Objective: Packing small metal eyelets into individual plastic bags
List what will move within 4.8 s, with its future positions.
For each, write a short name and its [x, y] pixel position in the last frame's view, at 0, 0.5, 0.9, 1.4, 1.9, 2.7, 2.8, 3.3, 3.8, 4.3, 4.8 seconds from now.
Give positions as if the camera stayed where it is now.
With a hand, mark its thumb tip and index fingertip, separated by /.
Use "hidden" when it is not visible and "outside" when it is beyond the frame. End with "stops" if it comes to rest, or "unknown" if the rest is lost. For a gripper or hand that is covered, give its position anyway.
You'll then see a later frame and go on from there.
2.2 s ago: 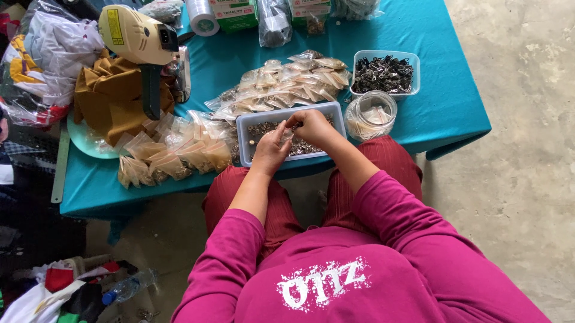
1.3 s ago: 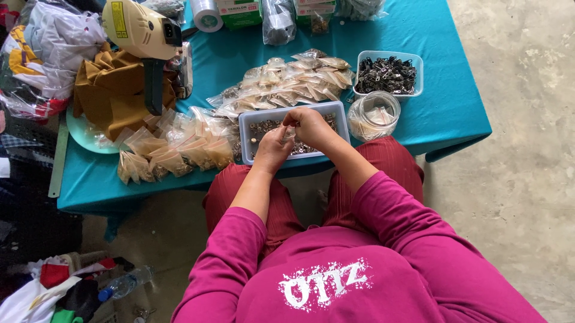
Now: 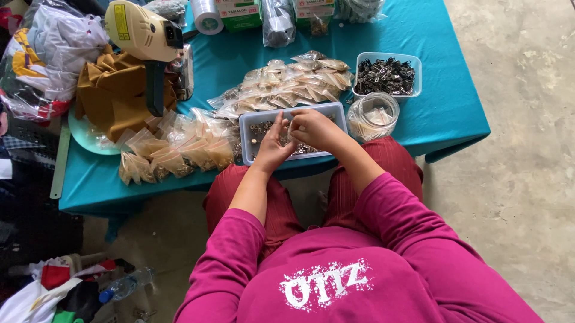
small clear zip bag: [287, 133] [291, 130] [296, 127] [292, 117] [326, 41] hidden hidden hidden hidden hidden hidden
small clear zip bag: hidden hidden hidden hidden hidden hidden hidden hidden [341, 110] [305, 125] [299, 126]
left hand: [298, 141]/[283, 111] [303, 144]/[301, 136] [295, 136]/[299, 132] [281, 123]/[284, 115] [284, 123]/[286, 114] [287, 130]/[287, 119] [286, 130]/[286, 120] [288, 133]/[287, 122] [301, 141]/[301, 126] [296, 132]/[299, 133] [300, 136]/[297, 142]
right hand: [293, 134]/[293, 132] [295, 125]/[293, 117] [299, 117]/[298, 116] [298, 104]/[297, 104] [332, 42]/[331, 42] [368, 121]/[360, 120] [366, 124]/[363, 120] [372, 109]/[362, 105] [377, 78]/[342, 88] [325, 109]/[318, 101] [306, 117]/[307, 116]

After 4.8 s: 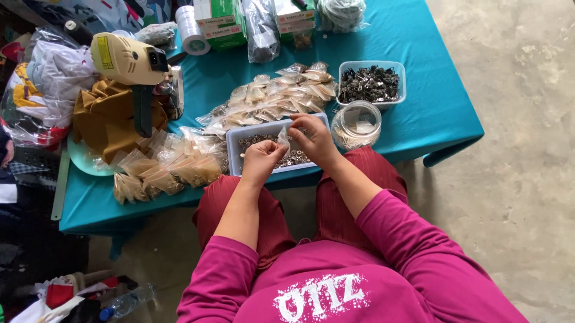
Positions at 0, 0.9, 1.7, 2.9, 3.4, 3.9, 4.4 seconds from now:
small clear zip bag: [284, 138] [285, 137] [282, 147] [274, 159] [285, 164] [293, 148] [280, 171]
left hand: [286, 148]/[284, 153] [282, 144]/[283, 147] [275, 143]/[276, 148] [286, 147]/[292, 139] [294, 158]/[297, 137] [295, 160]/[294, 158] [289, 159]/[300, 149]
right hand: [289, 129]/[290, 128] [288, 139]/[287, 139] [290, 146]/[290, 146] [285, 157]/[285, 152] [289, 152]/[284, 150] [299, 140]/[297, 145] [291, 155]/[285, 156]

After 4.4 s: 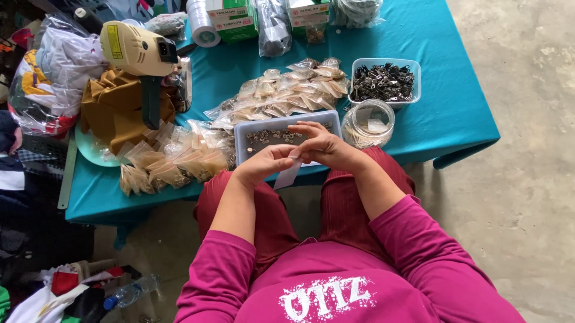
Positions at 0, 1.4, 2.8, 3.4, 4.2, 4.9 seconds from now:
small clear zip bag: [288, 171] [239, 117] [240, 117] [257, 120] [271, 129] [271, 133]
left hand: [299, 160]/[310, 150] [249, 118]/[233, 109] [251, 120]/[236, 110] [268, 123]/[253, 110] [287, 136]/[269, 118] [284, 140]/[270, 122]
right hand: [300, 156]/[294, 157] [278, 147]/[276, 145] [270, 167]/[273, 166] [303, 150]/[307, 146] [283, 162]/[305, 151] [291, 147]/[285, 141]

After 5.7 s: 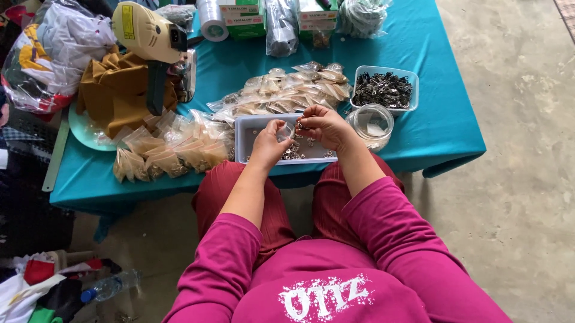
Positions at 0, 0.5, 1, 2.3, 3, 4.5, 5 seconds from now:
small clear zip bag: [285, 133] [286, 133] [286, 134] [287, 135] [287, 135] [283, 131] [265, 120]
left hand: [292, 142]/[284, 125] [294, 141]/[285, 127] [292, 142]/[285, 127] [293, 143]/[286, 129] [293, 143]/[286, 129] [291, 137]/[283, 125] [279, 120]/[265, 110]
right hand: [301, 122]/[304, 113] [291, 129]/[297, 119] [297, 133]/[290, 128] [297, 130]/[289, 126] [295, 130]/[284, 125] [317, 102]/[289, 99] [287, 159]/[281, 138]

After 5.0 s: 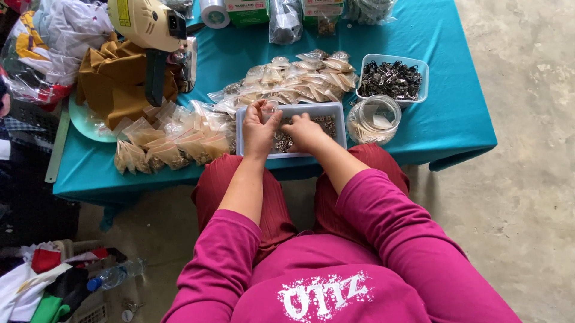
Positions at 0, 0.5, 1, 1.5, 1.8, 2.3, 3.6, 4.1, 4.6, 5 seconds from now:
small clear zip bag: [267, 111] [266, 112] [279, 122] [284, 125] stops
pinch of metal eyelets: hidden [291, 131] [301, 119] [296, 116] [296, 121] stops
left hand: [281, 112]/[267, 101] [279, 114]/[265, 103] [289, 127]/[279, 113] [292, 133]/[284, 120] stops
right hand: [289, 151]/[284, 130] [292, 135]/[287, 129] [299, 113]/[299, 106] [300, 120]/[293, 106] [298, 122]/[292, 110] [294, 122]/[290, 112] [293, 123]/[288, 115] [296, 121]/[287, 116] [299, 118]/[288, 119] [298, 117]/[284, 115]

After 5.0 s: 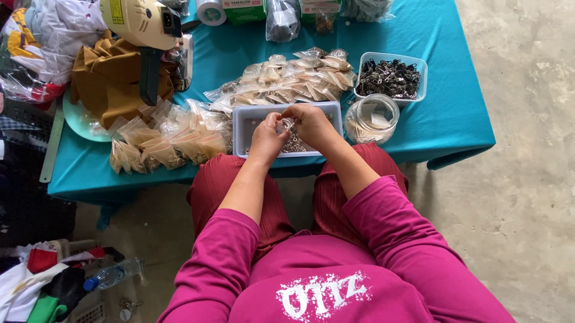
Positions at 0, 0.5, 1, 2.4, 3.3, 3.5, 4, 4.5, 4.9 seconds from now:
small clear zip bag: [285, 126] [283, 128] [292, 123] [285, 59] hidden hidden hidden hidden hidden
small clear zip bag: hidden hidden hidden hidden hidden hidden hidden [377, 101] [317, 102]
left hand: [288, 132]/[283, 120] [289, 132]/[283, 118] [292, 120]/[292, 110] [298, 138]/[290, 121] [294, 146]/[290, 135] [293, 148]/[288, 136] [292, 151]/[288, 138] [294, 147]/[292, 133] [300, 131]/[300, 117]
right hand: [295, 117]/[281, 116] [290, 104]/[276, 95] [292, 125]/[293, 123] [297, 51]/[285, 46] [365, 94]/[360, 92] [368, 121]/[366, 121] [367, 124]/[367, 122] [381, 99]/[379, 97] [338, 100]/[331, 101]

